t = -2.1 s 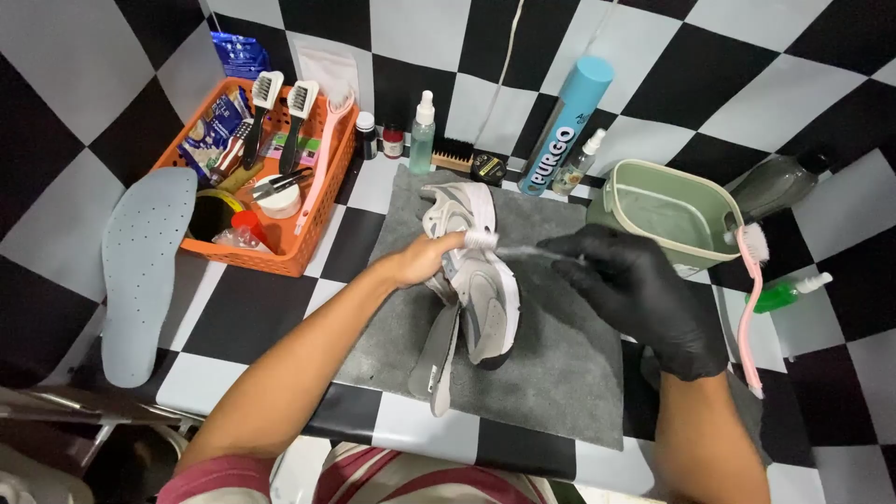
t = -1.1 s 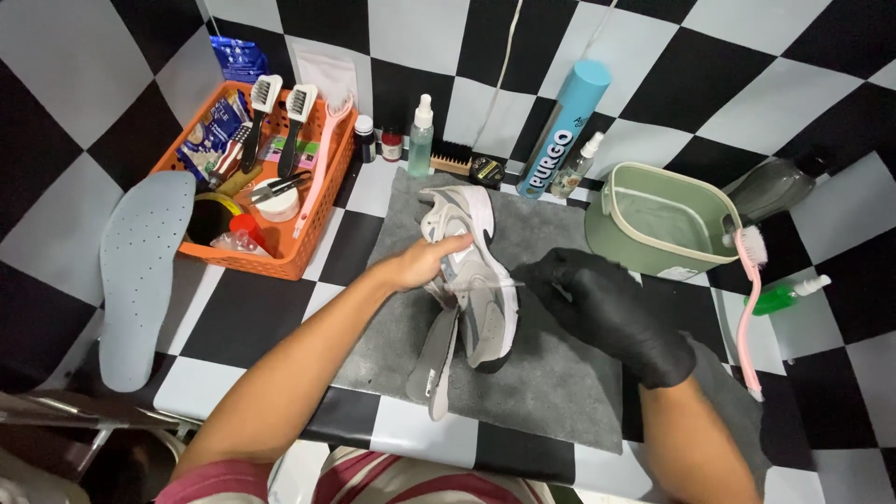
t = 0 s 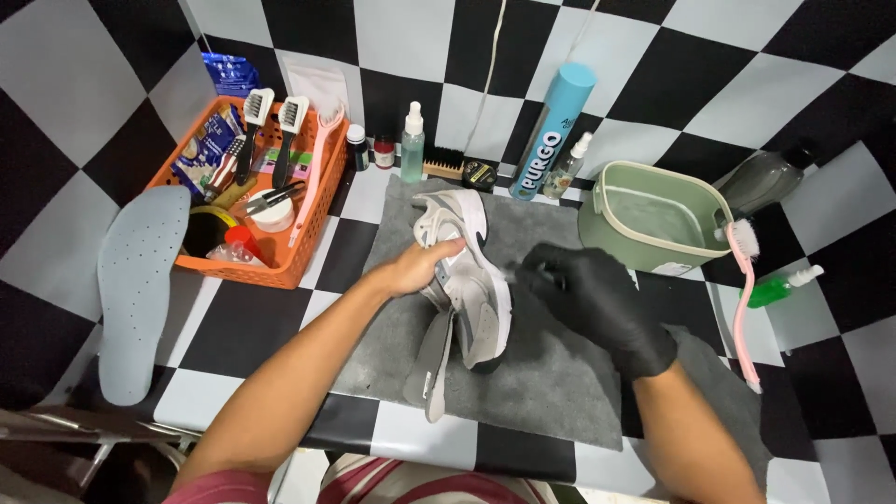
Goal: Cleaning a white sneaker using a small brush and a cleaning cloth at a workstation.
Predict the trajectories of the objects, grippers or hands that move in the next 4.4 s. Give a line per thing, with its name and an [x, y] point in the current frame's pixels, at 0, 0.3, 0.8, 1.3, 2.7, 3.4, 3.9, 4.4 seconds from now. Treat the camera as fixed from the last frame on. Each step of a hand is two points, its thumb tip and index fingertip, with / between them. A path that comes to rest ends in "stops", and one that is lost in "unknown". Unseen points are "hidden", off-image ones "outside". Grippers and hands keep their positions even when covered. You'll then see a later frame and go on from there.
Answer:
small clear toothbrush: [510, 273] [510, 270] [518, 274] [513, 281] [511, 263] [530, 296] [523, 299] [530, 301]
right hand: [523, 283]/[517, 272] [529, 273]/[522, 264] [524, 278]/[516, 270] [513, 284]/[515, 284] [519, 264]/[524, 263] [549, 292]/[556, 296] [539, 309]/[526, 301] [541, 309]/[539, 304]

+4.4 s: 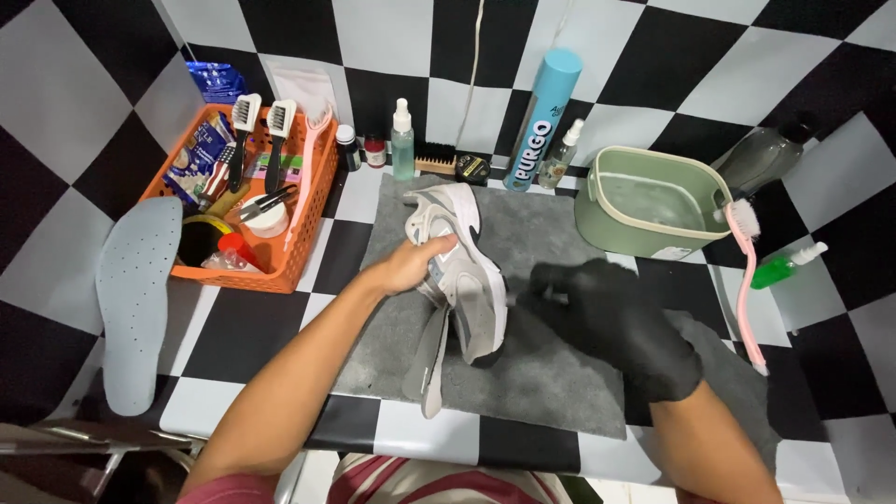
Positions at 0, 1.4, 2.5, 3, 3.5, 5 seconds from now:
small clear toothbrush: [521, 295] [514, 264] [498, 261] [491, 260] [492, 275] [500, 276]
left hand: [450, 245]/[452, 235] [452, 243]/[450, 259] [445, 239]/[445, 254] [452, 241]/[454, 247] stops
right hand: [532, 303]/[531, 298] [529, 263]/[531, 259] [502, 257]/[504, 256] [494, 261]/[499, 258] [498, 283]/[498, 284] [510, 274]/[518, 271]

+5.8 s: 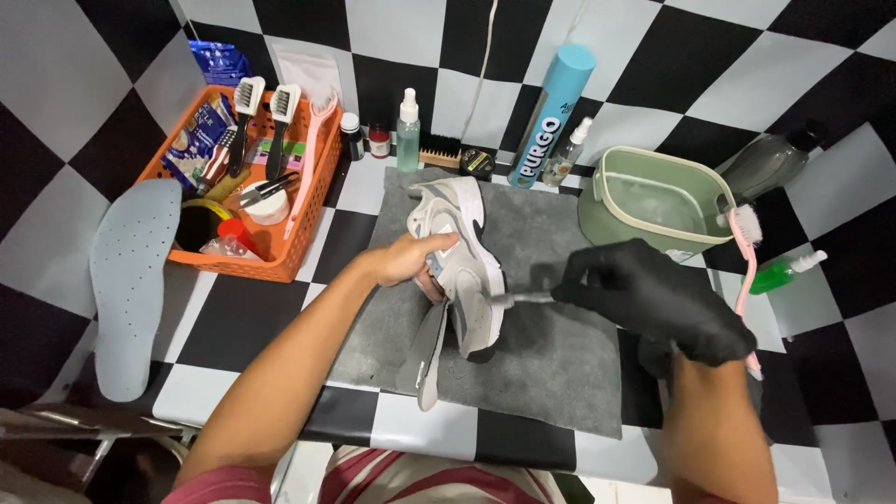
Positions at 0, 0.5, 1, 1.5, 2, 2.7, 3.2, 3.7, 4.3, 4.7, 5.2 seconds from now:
small clear toothbrush: [540, 297] [535, 293] [523, 269] [501, 266] [497, 265] [499, 282] [502, 270] [502, 267] [502, 272] [505, 262] [500, 272]
right hand: [559, 297]/[558, 297] [558, 288]/[559, 288] [545, 273]/[547, 269] [510, 269]/[514, 267] [500, 274]/[509, 272] [503, 285]/[511, 284] [514, 274]/[517, 272] [518, 273]/[519, 270] [509, 281]/[508, 276] [513, 268]/[515, 260] [502, 275]/[507, 271]

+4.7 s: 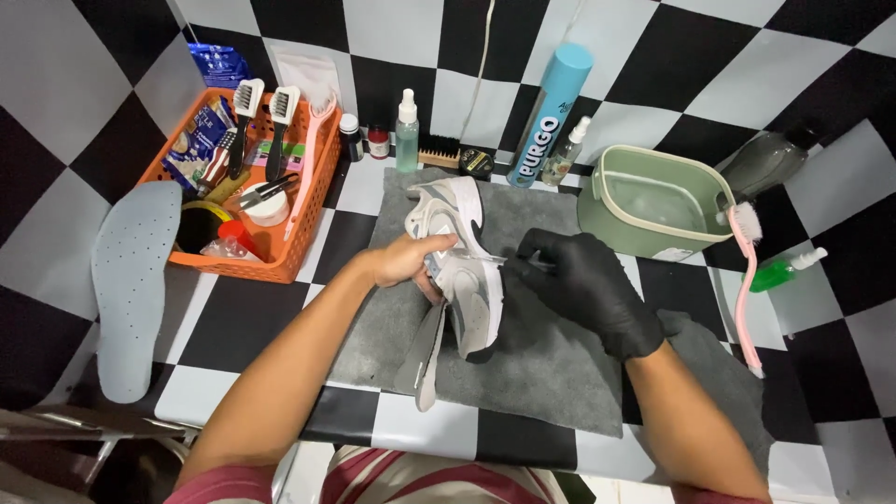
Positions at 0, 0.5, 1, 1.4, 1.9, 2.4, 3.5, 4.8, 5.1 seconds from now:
small clear toothbrush: [504, 260] [500, 271] [500, 264] [508, 266] [491, 234] [473, 258] [461, 255] [485, 247] [488, 244]
left hand: [459, 241]/[454, 239] [458, 241]/[455, 241] [462, 240]/[451, 238] [451, 240]/[439, 243] [459, 247]/[443, 244] [457, 244]/[441, 239] [473, 244]/[458, 261] stops
right hand: [512, 267]/[514, 258] [502, 273]/[507, 269] [506, 264]/[495, 255] [510, 261]/[489, 266] [496, 234]/[504, 237] [464, 264]/[482, 257] [464, 242]/[486, 249] [490, 229]/[506, 229] [490, 223]/[504, 223]

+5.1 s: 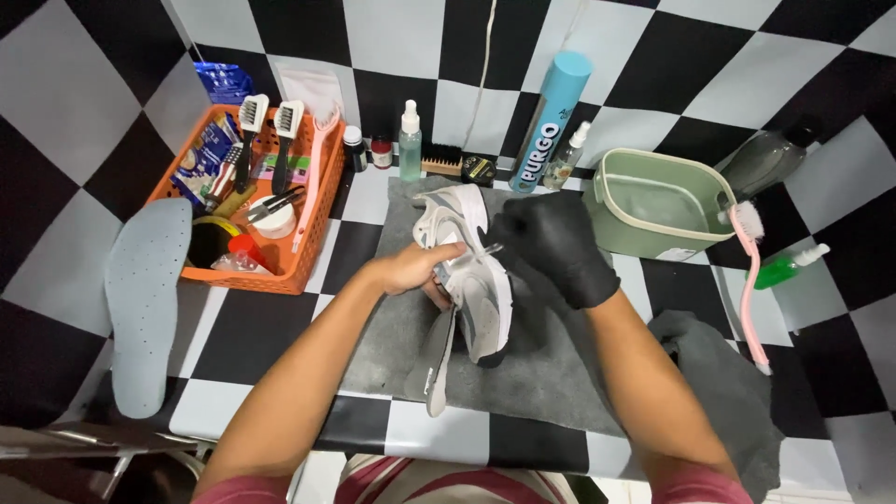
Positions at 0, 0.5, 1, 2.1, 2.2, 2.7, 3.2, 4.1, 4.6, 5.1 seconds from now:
small clear toothbrush: [493, 249] [472, 267] [489, 248] [492, 250] [511, 261] [517, 276] [504, 254] [490, 260] [508, 274] [495, 287]
right hand: [494, 229]/[508, 227] [480, 255]/[499, 258] [507, 220]/[513, 220] [495, 228]/[518, 239] [510, 247]/[536, 249] [511, 258]/[546, 257] [498, 237]/[530, 246] [490, 249]/[508, 252] [505, 253]/[516, 262] [504, 260]/[519, 273]

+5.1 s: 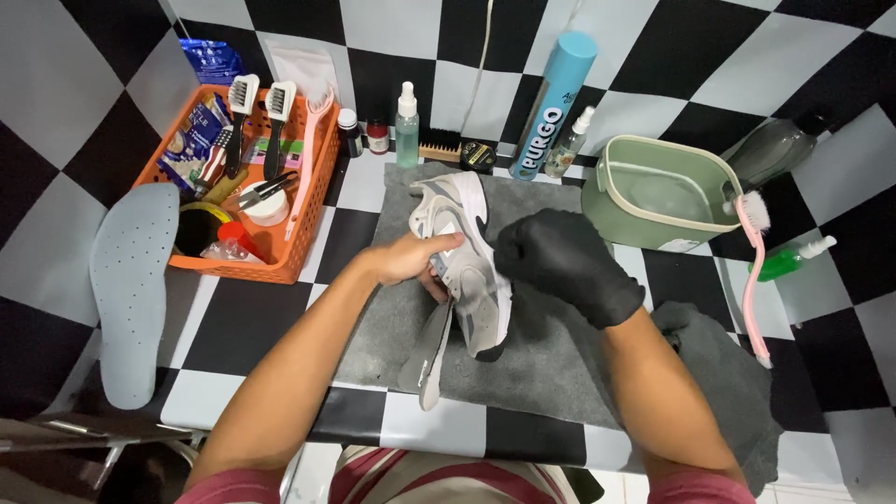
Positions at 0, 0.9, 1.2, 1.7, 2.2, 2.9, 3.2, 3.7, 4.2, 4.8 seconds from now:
small clear toothbrush: [496, 279] [505, 252] [488, 252] [522, 214] [655, 174] [684, 211] [698, 229] [539, 226] [511, 262] [504, 256]
left hand: [469, 242]/[464, 254] [472, 246]/[459, 261] [468, 248]/[457, 262] [467, 242]/[460, 252] [467, 237]/[449, 235] [462, 237]/[468, 266] [463, 237]/[471, 268] [461, 240]/[463, 254] [462, 243]/[450, 240] [463, 243]/[455, 255]
right hand: [505, 251]/[520, 265] [518, 232]/[537, 241] [499, 231]/[518, 246] [532, 189]/[550, 201] [668, 177]/[666, 172] [755, 195]/[757, 242] [720, 238]/[726, 250] [555, 227]/[570, 223] [501, 265]/[522, 262] [514, 259]/[525, 251]

